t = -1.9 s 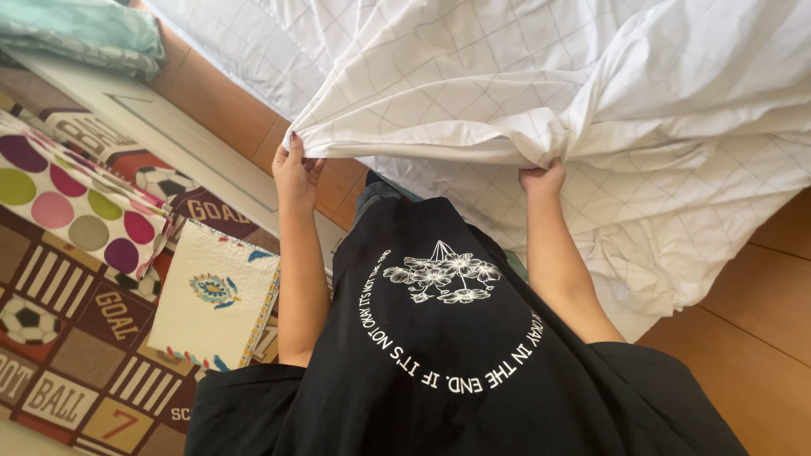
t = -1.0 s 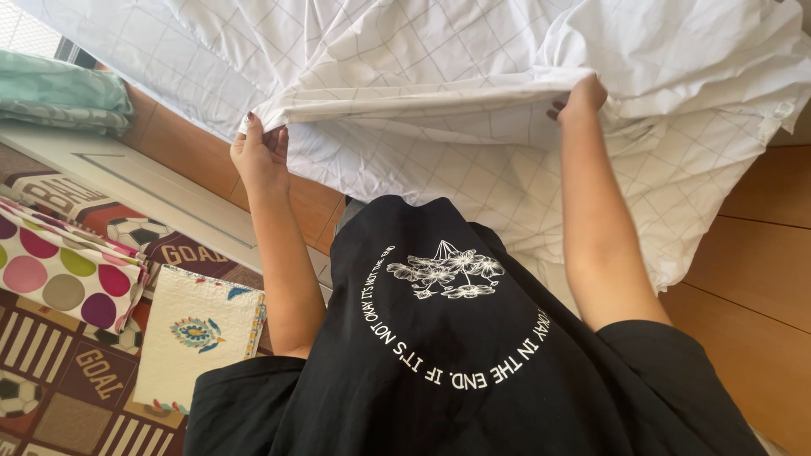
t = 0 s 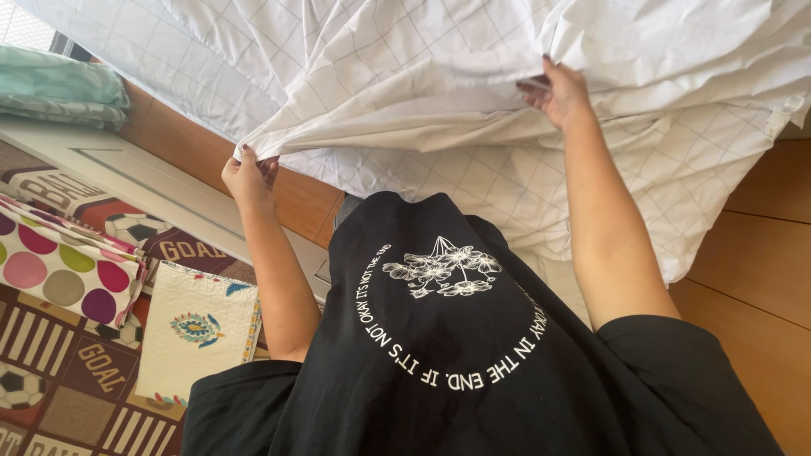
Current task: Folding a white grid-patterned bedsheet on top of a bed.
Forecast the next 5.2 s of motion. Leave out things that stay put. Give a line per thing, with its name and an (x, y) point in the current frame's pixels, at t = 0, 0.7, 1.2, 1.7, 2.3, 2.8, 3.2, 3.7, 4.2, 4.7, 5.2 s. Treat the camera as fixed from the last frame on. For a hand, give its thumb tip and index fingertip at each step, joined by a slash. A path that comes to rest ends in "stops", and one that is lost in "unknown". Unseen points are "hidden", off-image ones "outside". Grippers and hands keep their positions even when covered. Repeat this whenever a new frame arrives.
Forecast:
white grid-patterned bedsheet: (437, 61) (440, 64) (448, 78) (454, 108) (457, 132) (457, 130) (455, 123) (448, 124) (444, 121) (443, 121) (437, 123)
left hand: (244, 145)/(255, 146) (248, 165)/(255, 164) (261, 155)/(272, 157) (256, 186)/(264, 189) (213, 171)/(222, 175) (228, 169)/(238, 169) (228, 171)/(241, 171) (235, 178)/(244, 178) (233, 181)/(243, 182) (243, 194)/(252, 198) (256, 208)/(264, 212)
right hand: (547, 54)/(538, 59) (450, 142)/(456, 131) (494, 164)/(502, 156) (546, 208)/(555, 197) (621, 265)/(630, 251) (594, 217)/(591, 199) (566, 205)/(569, 193) (518, 190)/(517, 177) (504, 197)/(499, 179) (485, 176)/(477, 165) (486, 172)/(492, 171)

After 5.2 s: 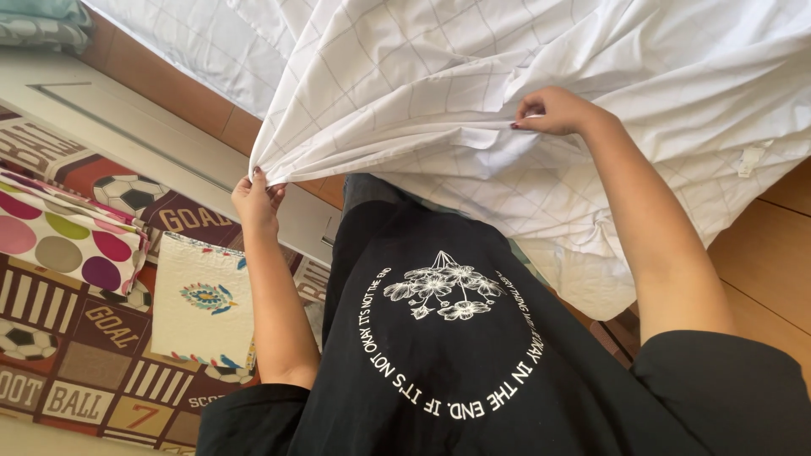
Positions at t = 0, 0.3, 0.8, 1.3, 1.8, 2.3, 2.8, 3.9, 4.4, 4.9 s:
white grid-patterned bedsheet: (463, 70) (455, 70) (459, 68) (482, 82) (498, 80) (547, 13) outside (459, 69) (466, 88) (469, 77)
left hand: (256, 167)/(265, 171) (261, 168)/(269, 173) (250, 156)/(260, 161) (263, 143)/(269, 146) (285, 142)/(300, 128) outside unknown
right hand: (514, 129)/(520, 128) (513, 112)/(512, 111) (577, 133)/(582, 129) (608, 200)/(607, 197) (536, 278)/(553, 266) (700, 237)/(705, 222) outside (475, 239)/(474, 231) (505, 244)/(504, 235) (524, 207)/(523, 198)

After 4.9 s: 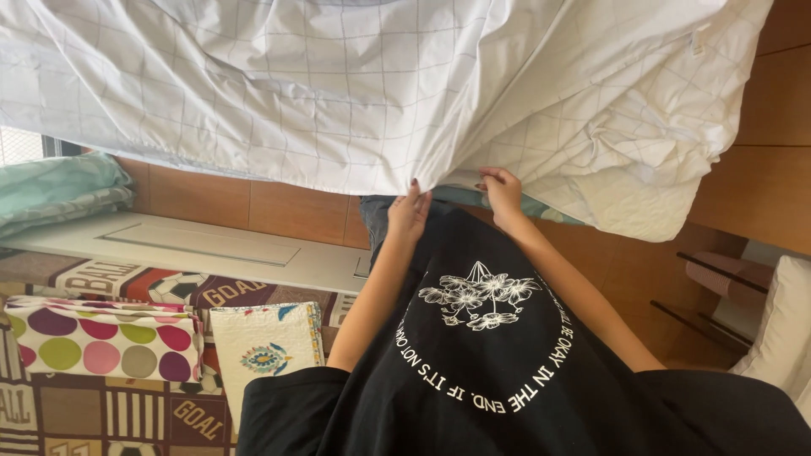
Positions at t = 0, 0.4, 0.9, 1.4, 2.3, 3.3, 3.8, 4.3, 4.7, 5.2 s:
white grid-patterned bedsheet: (387, 86) (365, 82) (391, 86) (389, 94) (364, 84) (369, 89) (386, 79) (416, 90) (399, 94) (379, 89)
left hand: (413, 184)/(414, 189) (380, 186)/(385, 189) (307, 205)/(312, 206) (328, 236)/(331, 239) (312, 251)/(315, 248) (312, 255)/(316, 254) (289, 233)/(293, 229) (262, 230)/(266, 225) (228, 213)/(233, 210) (220, 214)/(222, 210)
right hand: (486, 176)/(482, 168) (503, 106)/(483, 101) (564, 127)/(553, 125) (501, 168)/(530, 146) (485, 150)/(488, 149) (477, 76)/(477, 78) outside (758, 53)/(743, 26) (574, 172)/(566, 172) (663, 63)/(654, 63)

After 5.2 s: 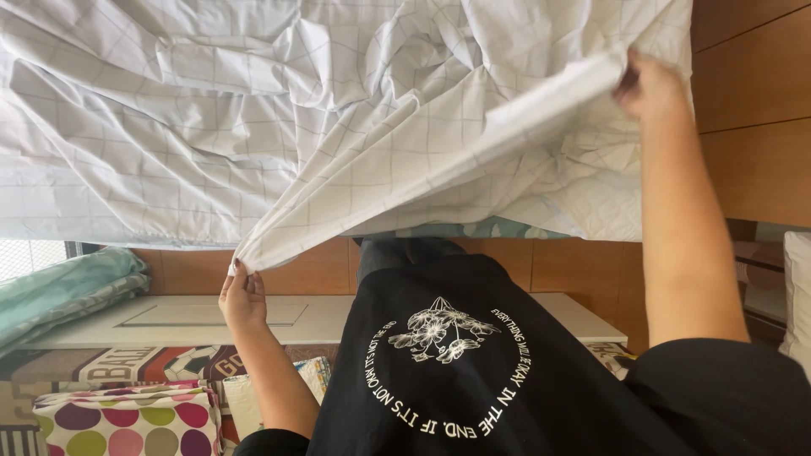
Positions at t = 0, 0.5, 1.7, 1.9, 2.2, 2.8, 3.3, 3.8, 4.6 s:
white grid-patterned bedsheet: (367, 120) (366, 115) (424, 103) (420, 112) (411, 115) (409, 120) (422, 120) (433, 130) (424, 131)
left hand: (237, 265)/(238, 261) (219, 244)/(223, 241) (220, 257)/(219, 250) (217, 265)/(216, 258) (204, 280)/(205, 274) (213, 283)/(216, 277) (255, 253)/(255, 247) (210, 240)/(213, 233) (422, 165)/(436, 165)
right hand: (635, 44)/(626, 46) outside (723, 22)/outside (677, 79)/(674, 73) (633, 123)/(628, 123) (595, 132)/(583, 128) (626, 152)/(635, 147) (666, 159)/(663, 156) (719, 172)/(715, 168)

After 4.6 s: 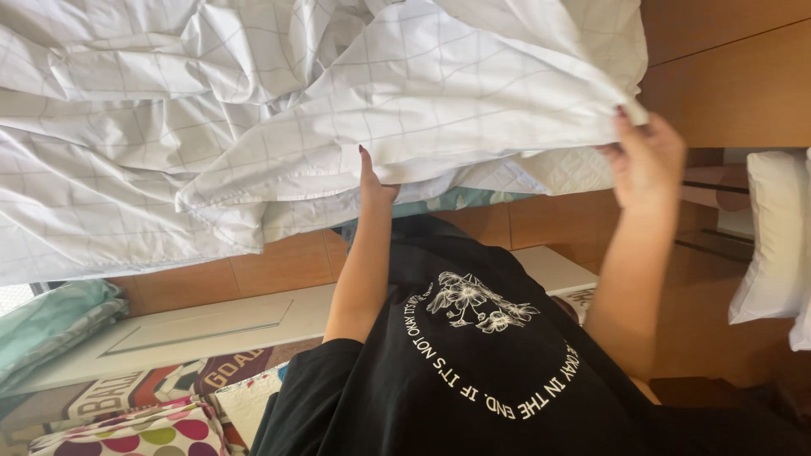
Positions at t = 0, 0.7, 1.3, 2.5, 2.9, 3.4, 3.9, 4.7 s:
white grid-patterned bedsheet: (342, 114) (330, 125) (323, 125) (292, 132) (286, 138) (290, 144) (307, 141) (318, 135)
left hand: (358, 148)/(377, 146) (330, 199)/(334, 199) (521, 166)/(520, 135) (466, 176)/(473, 146) (460, 180)/(464, 143) (467, 185)/(477, 146) (475, 182)/(475, 154) (400, 179)/(409, 191)
right hand: (621, 114)/(620, 110) (632, 136)/(630, 134) (554, 144)/(550, 141) (485, 164)/(484, 150) (470, 178)/(467, 157) (481, 164)/(479, 154) (572, 152)/(563, 144) (635, 161)/(622, 151)

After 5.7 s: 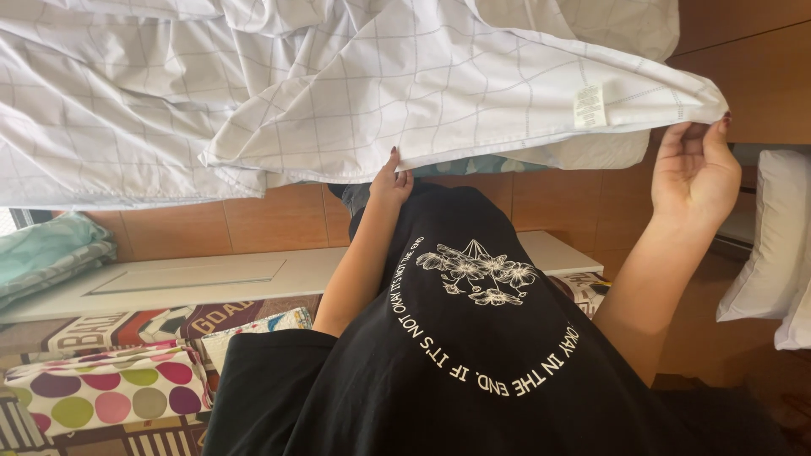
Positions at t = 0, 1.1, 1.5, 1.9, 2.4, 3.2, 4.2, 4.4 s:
white grid-patterned bedsheet: (342, 91) (347, 101) (334, 102) (327, 94) (319, 90) (343, 85) (343, 79) (343, 74)
left hand: (393, 150)/(395, 151) (378, 167)/(381, 162) (378, 161)/(380, 157) (387, 157)/(390, 154) (356, 166)/(362, 162) (341, 137)/(343, 133) (348, 152)/(351, 150) (348, 158)/(352, 156)
right hand: (724, 121)/(721, 114) (704, 144)/(701, 131) (629, 146)/(618, 142) (460, 158)/(436, 178) (495, 135)/(486, 129) (591, 140)/(582, 135) (556, 144)/(552, 143) (548, 131)/(539, 140)

